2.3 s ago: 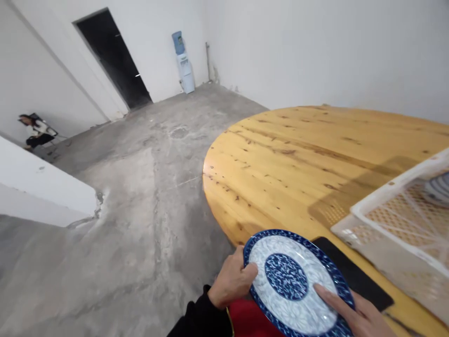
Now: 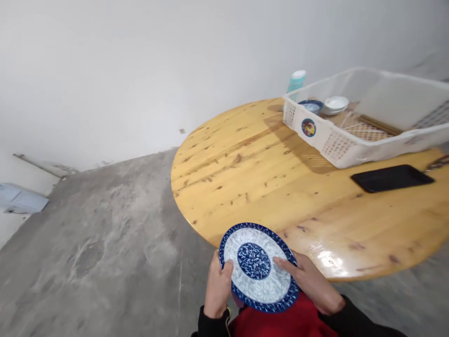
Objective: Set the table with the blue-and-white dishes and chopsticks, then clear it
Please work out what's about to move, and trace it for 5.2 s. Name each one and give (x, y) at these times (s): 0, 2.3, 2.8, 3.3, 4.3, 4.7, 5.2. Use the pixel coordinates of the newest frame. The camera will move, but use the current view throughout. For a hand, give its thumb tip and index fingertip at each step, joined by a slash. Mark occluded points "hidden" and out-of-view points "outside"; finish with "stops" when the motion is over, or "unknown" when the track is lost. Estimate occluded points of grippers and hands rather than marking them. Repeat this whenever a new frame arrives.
blue-and-white patterned plate: (255, 264) (241, 164) (238, 158) (238, 153) (246, 143) (271, 193) (282, 201)
right hand: (271, 254)/(264, 252) (249, 167)/(250, 170) (246, 161)/(247, 166) (248, 155)/(252, 160) (259, 155)/(261, 153) (288, 208)/(290, 208) (300, 219)/(302, 219)

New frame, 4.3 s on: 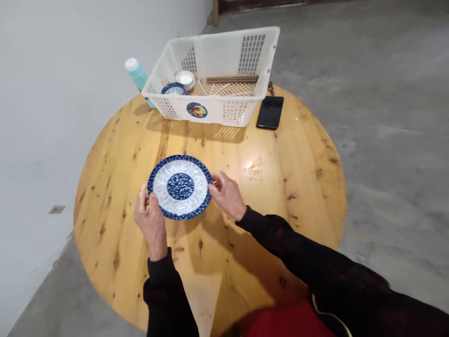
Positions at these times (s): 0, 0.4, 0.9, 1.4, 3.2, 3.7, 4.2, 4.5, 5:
blue-and-white patterned plate: (180, 186) (256, 205) (265, 199) (266, 200) (267, 199) stops
left hand: (159, 196)/(153, 184) (232, 209)/(227, 196) (244, 204)/(242, 190) (245, 204)/(240, 191) unknown
right hand: (211, 186)/(207, 181) (286, 205)/(281, 200) (294, 201)/(288, 196) (294, 200)/(290, 196) (295, 210)/(294, 212) (294, 211)/(292, 212) (314, 220)/(307, 220) (347, 253)/(340, 253) (365, 254)/(355, 253)

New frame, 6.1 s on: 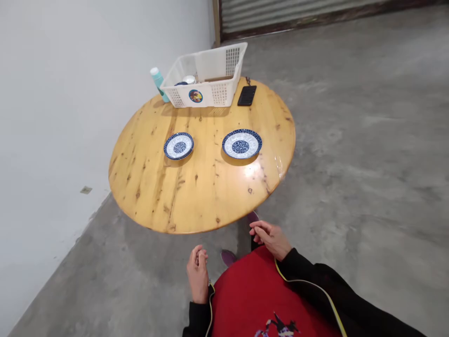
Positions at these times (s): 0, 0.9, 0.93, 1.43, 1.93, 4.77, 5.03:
blue-and-white patterned plate: (179, 146) (179, 146) (179, 146) (180, 151) (181, 149) (184, 183) (184, 184)
left hand: (203, 249)/(203, 247) (168, 213)/(172, 212) (166, 207)/(169, 206) (167, 159)/(166, 159) (168, 159)/(167, 156) (172, 180)/(176, 172) (172, 180)/(177, 173)
right hand: (252, 229)/(250, 229) (208, 205)/(207, 207) (206, 200)/(206, 202) (193, 152)/(196, 151) (192, 152)/(194, 150) (187, 197)/(191, 195) (187, 199)/(192, 196)

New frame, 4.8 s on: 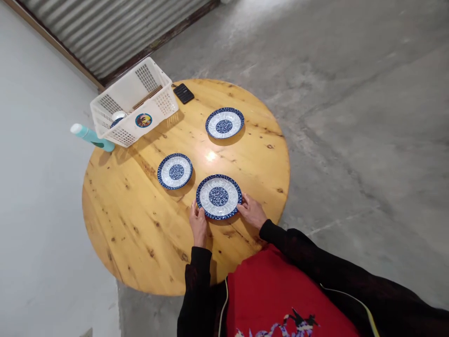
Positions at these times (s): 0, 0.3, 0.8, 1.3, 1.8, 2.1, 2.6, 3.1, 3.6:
right hand: (237, 205)/(235, 201) (239, 206)/(236, 200) (239, 207)/(235, 198) (238, 207)/(235, 200) (240, 205)/(241, 198) (251, 210)/(253, 205) (257, 244)/(257, 240) (279, 262)/(272, 255) (282, 293)/(273, 287)

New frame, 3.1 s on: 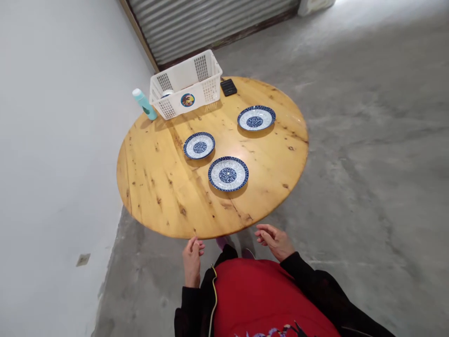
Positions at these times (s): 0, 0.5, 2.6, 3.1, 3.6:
left hand: (199, 239)/(198, 238) (213, 260)/(211, 256) (149, 204)/(156, 205) (145, 194)/(152, 195) (151, 191)/(158, 193)
right hand: (259, 232)/(256, 229) (252, 255)/(246, 253) (224, 185)/(226, 190) (225, 185)/(228, 187) (222, 189)/(221, 193)

